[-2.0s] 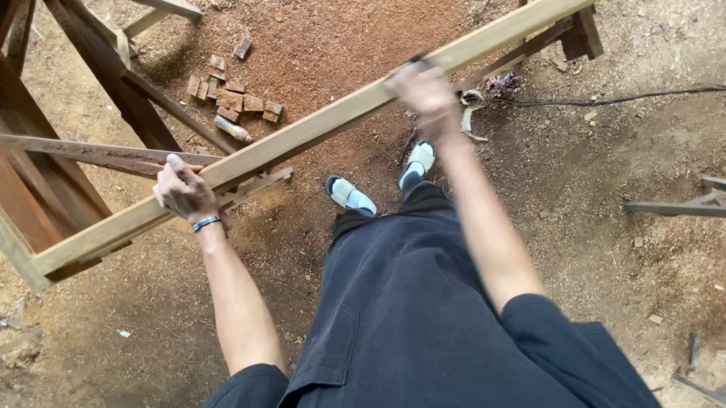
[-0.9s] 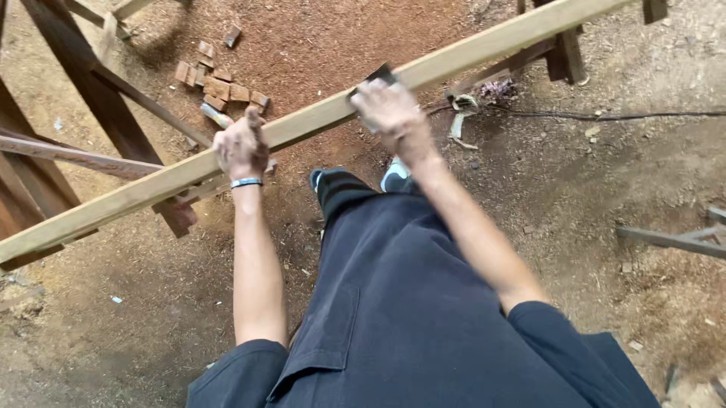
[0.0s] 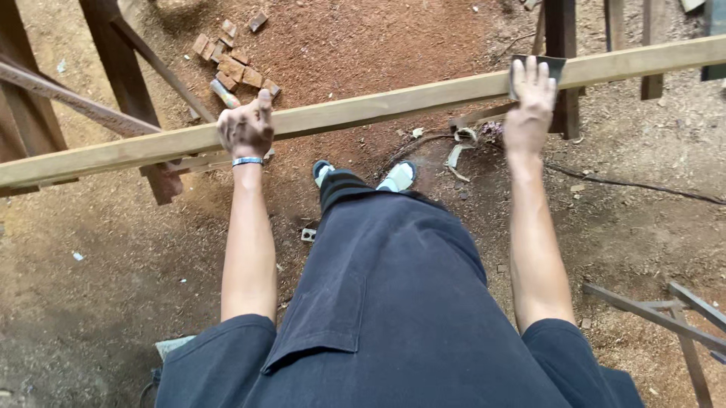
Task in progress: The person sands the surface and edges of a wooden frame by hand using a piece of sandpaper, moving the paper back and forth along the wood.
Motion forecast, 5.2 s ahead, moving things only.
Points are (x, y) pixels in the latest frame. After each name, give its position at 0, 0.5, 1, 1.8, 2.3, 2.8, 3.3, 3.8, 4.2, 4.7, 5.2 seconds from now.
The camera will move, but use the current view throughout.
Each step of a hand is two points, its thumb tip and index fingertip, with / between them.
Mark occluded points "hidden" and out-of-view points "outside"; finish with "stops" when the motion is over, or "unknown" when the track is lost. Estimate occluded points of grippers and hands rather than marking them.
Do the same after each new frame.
dark piece of sandpaper: (535, 75) (499, 77) (356, 102) (434, 83) (343, 101) (333, 110) (330, 106) (454, 80) (510, 67) (485, 84) (521, 88)
left hand: (264, 92)/(264, 119) (254, 92)/(260, 123) (252, 89)/(258, 109) (240, 98)/(242, 114) (240, 104)/(239, 118) (245, 111)/(242, 115) (299, 150)/(268, 113) (300, 142)/(278, 110) (290, 137)/(268, 114) (293, 144)/(266, 114) (297, 144)/(262, 115)
right hand: (523, 87)/(502, 60) (481, 90)/(472, 79) (363, 110)/(347, 108) (429, 100)/(410, 79) (342, 117)/(319, 105) (351, 132)/(324, 102) (338, 122)/(317, 103) (449, 99)/(432, 82) (502, 73)/(494, 68) (487, 88)/(477, 88) (526, 100)/(514, 78)

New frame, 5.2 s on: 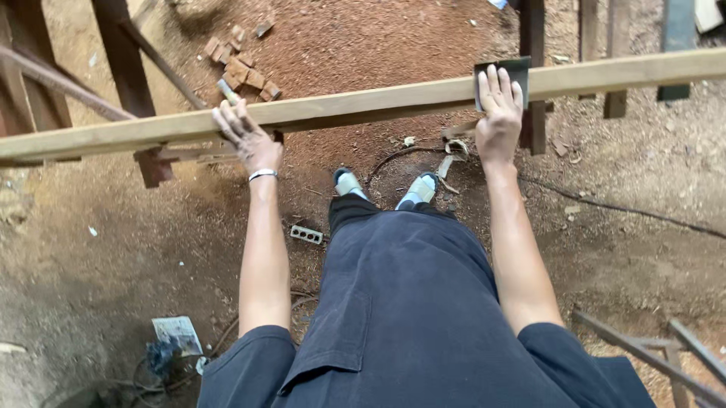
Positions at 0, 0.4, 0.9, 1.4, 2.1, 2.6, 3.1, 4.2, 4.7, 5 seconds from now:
dark piece of sandpaper: (501, 83) (501, 82) (509, 73) (376, 94) (367, 103) (362, 106) (373, 101) (372, 127) (395, 102) (397, 103)
left hand: (275, 129)/(236, 98) (273, 141)/(227, 106) (309, 150)/(269, 110) (295, 153)/(269, 114) (303, 160)/(274, 119) (305, 164)/(278, 120) (305, 165)/(275, 123) (302, 161)/(274, 118) (303, 152)/(273, 111) (305, 152)/(273, 110)
right hand: (507, 96)/(494, 71) (496, 95)/(480, 71) (503, 95)/(494, 60) (385, 114)/(363, 86) (368, 126)/(353, 105) (356, 129)/(362, 90) (356, 107)/(380, 84) (352, 137)/(378, 115) (374, 118)/(410, 92) (388, 103)/(409, 106)

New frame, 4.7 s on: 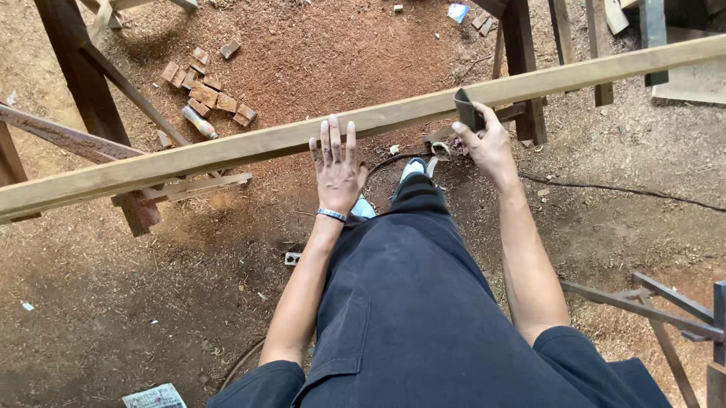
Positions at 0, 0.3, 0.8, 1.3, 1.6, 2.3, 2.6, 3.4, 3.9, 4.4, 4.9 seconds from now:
dark piece of sandpaper: (466, 110) (466, 111) (464, 108) (470, 121) (451, 115) (432, 127) (437, 125) (437, 149) (430, 125) (445, 134) (457, 137)
left hand: (362, 166)/(348, 123) (363, 166)/(349, 123) (363, 166)/(350, 123) (364, 168)/(352, 125) (366, 172)/(354, 127) (320, 212)/(279, 173) (250, 329)/(185, 297) (119, 384)/(29, 354) (129, 370)/(65, 333) (194, 316)/(162, 281) (315, 196)/(307, 167)
right hand: (451, 125)/(475, 101) (462, 110)/(473, 114) (462, 111)/(454, 132) (461, 127)/(463, 131) (437, 127)/(442, 132) (426, 136)/(429, 142) (428, 133)/(433, 138) (428, 148)/(433, 152) (419, 136)/(425, 139) (432, 146)/(449, 138) (450, 144)/(461, 139)

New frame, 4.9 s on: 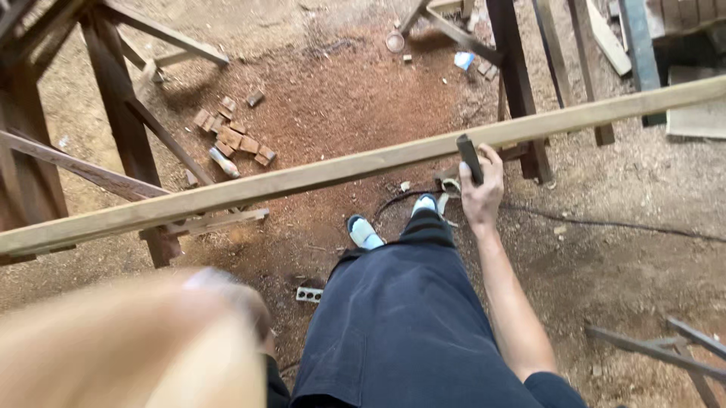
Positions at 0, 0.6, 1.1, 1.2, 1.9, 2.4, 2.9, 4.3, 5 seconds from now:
dark piece of sandpaper: (470, 159) (433, 131) (589, 104) (567, 105) (495, 122) (632, 102) (635, 103) (551, 136) (552, 132)
left hand: (331, 217)/(324, 191) (354, 144)/(344, 151) (353, 136)/(342, 157) (347, 130)/(341, 157) (331, 124)/(332, 146) (327, 124)/(327, 151) (327, 132)/(326, 153) (324, 144)/(325, 162) (421, 141)/(412, 151)
right hand: (463, 166)/(473, 160) (437, 140)/(424, 130) (584, 105)/(568, 98) (544, 116)/(537, 114) (507, 128)/(495, 119) (620, 109)/(602, 96) (625, 121)/(615, 96) (552, 153)/(538, 130) (552, 153)/(538, 127)

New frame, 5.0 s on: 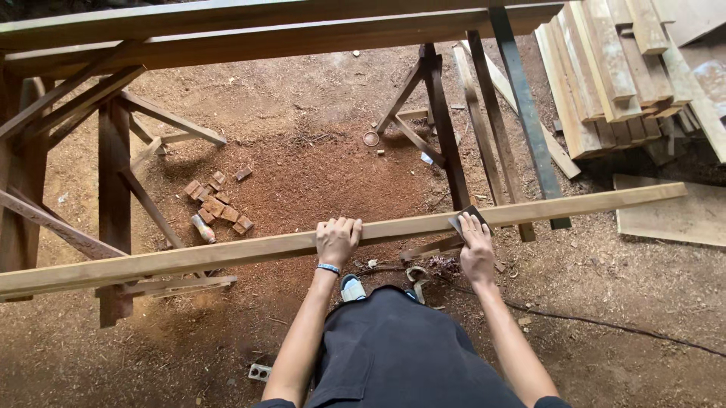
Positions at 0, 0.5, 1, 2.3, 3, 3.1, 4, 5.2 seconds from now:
dark piece of sandpaper: (468, 222) (446, 212) (413, 216) (452, 200) (550, 202) (548, 202) (407, 207) (409, 212)
left hand: (359, 222)/(353, 229) (359, 222)/(352, 223) (359, 224)/(351, 225) (364, 213)/(359, 215) (367, 210)/(361, 216) (368, 212)/(361, 215) (366, 208)/(355, 211) (374, 230)/(360, 206)
right hand: (470, 240)/(457, 217) (448, 230)/(433, 210) (425, 233)/(408, 213) (450, 204)/(443, 196) (552, 213)/(541, 193) (534, 204)/(525, 189) (418, 213)/(407, 208) (421, 220)/(410, 203)

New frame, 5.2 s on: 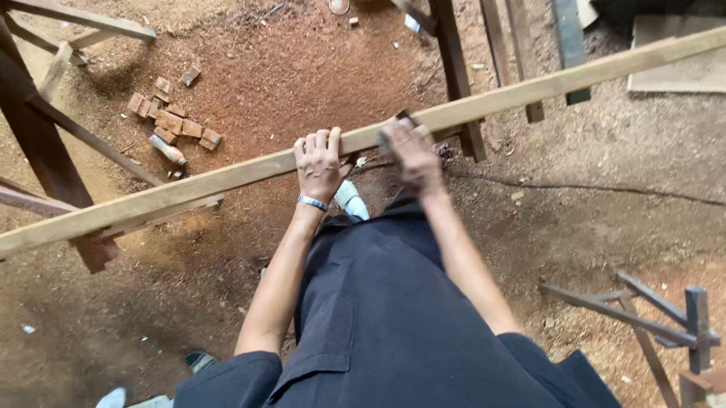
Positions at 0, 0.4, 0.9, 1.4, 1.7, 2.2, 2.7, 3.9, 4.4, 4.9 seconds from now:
dark piece of sandpaper: (398, 129) (370, 134) (377, 138) (388, 135) (409, 142) (407, 125) (394, 118) (400, 144) (371, 143) (400, 137)
left hand: (357, 156)/(336, 129) (350, 155)/(332, 127) (343, 151)/(332, 129) (339, 153)/(331, 130) (336, 152)/(333, 134) (352, 167)/(337, 135) (350, 164)/(333, 127) (344, 166)/(330, 130) (337, 164)/(326, 131) (336, 170)/(325, 134)
right hand: (413, 138)/(399, 118) (379, 144)/(363, 127) (381, 146)/(366, 130) (389, 149)/(376, 130) (422, 159)/(399, 136) (405, 141)/(392, 130) (406, 134)/(380, 114) (423, 161)/(384, 149) (397, 150)/(363, 139) (414, 146)/(385, 133)

